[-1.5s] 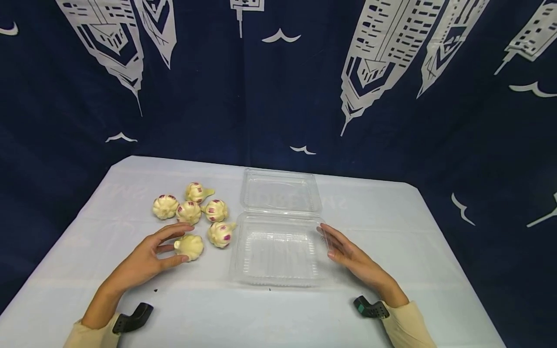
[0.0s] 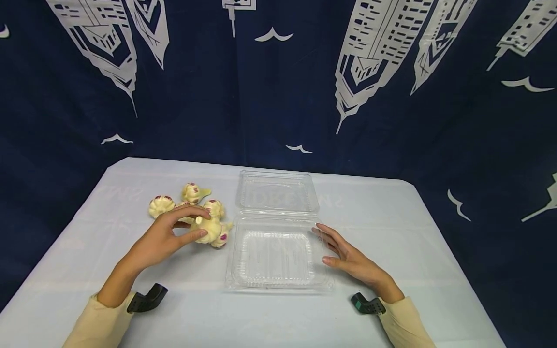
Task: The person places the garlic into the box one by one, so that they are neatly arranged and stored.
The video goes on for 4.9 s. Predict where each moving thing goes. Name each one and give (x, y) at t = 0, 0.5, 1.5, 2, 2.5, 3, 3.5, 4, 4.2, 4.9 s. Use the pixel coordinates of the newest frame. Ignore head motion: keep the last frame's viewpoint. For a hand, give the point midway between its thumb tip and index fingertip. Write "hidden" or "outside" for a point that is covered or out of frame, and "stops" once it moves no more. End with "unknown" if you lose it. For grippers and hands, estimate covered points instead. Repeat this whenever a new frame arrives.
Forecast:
garlic bulb: (207, 229) (239, 222) (288, 228) (299, 233) (303, 236) (305, 236) (303, 237) (299, 238) stops
left hand: (215, 225) (250, 214) (304, 220) (313, 224) (317, 228) (319, 225) (317, 220) (313, 221) (316, 221) (302, 216)

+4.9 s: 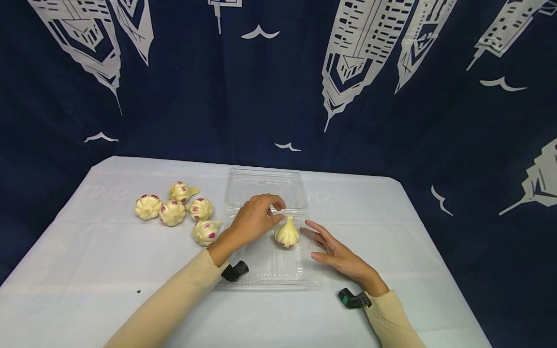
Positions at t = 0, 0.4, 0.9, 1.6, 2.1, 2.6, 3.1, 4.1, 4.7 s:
garlic bulb: (205, 232) (205, 232) (205, 232) (205, 234) (201, 231) (198, 224) (197, 220) (227, 221) (251, 224)
left hand: (290, 213) (249, 212) (215, 223) (218, 228) (214, 226) (210, 219) (210, 215) (242, 220) (264, 225)

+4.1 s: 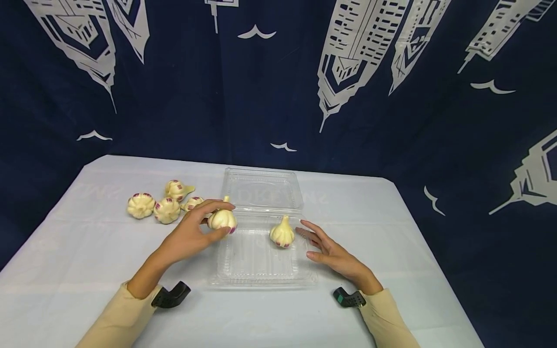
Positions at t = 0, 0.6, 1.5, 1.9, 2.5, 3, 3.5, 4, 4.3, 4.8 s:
garlic bulb: (223, 219) (246, 223) (259, 228) (262, 230) (261, 233) stops
left hand: (238, 219) (259, 224) (271, 228) (272, 230) (271, 230) (263, 220) (227, 210) (175, 202) (161, 196) (154, 191)

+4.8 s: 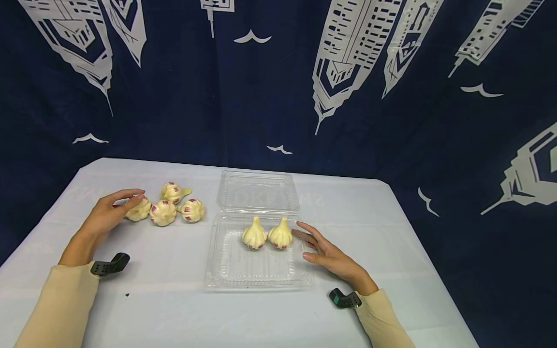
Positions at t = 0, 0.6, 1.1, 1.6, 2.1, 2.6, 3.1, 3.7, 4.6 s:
garlic bulb: (138, 208) (133, 209) (131, 203) (152, 198) (182, 210) (205, 218) (219, 222) (227, 223) (231, 229)
left hand: (150, 193) (148, 203) (148, 195) (168, 195) (197, 210) (220, 220) (234, 221) (241, 224) (243, 230)

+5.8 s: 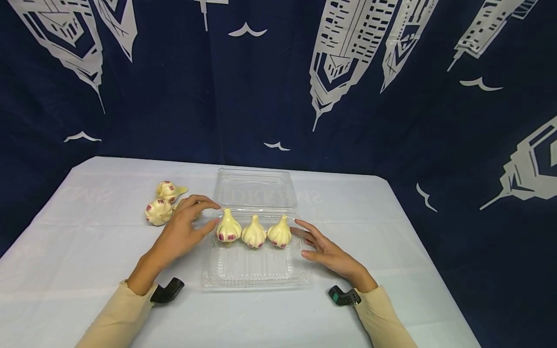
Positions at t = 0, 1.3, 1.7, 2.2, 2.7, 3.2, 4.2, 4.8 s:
garlic bulb: hidden (192, 207) (193, 207) (196, 210) (200, 213) (193, 204) (210, 209) (240, 226)
left hand: (224, 215) (196, 200) (198, 201) (200, 204) (205, 207) (202, 200) (227, 209) (254, 227)

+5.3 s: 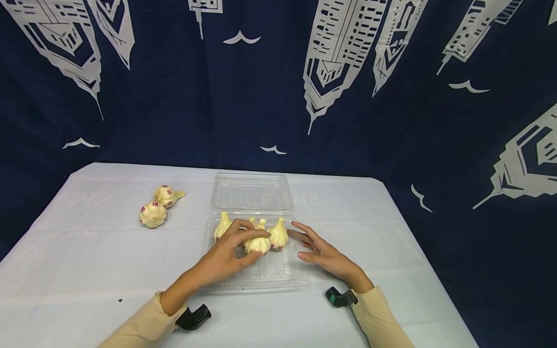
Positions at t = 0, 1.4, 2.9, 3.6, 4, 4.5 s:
garlic bulb: (258, 243) (282, 263) stops
left hand: (272, 246) (293, 263) (292, 260) (290, 258) (273, 241) (234, 222)

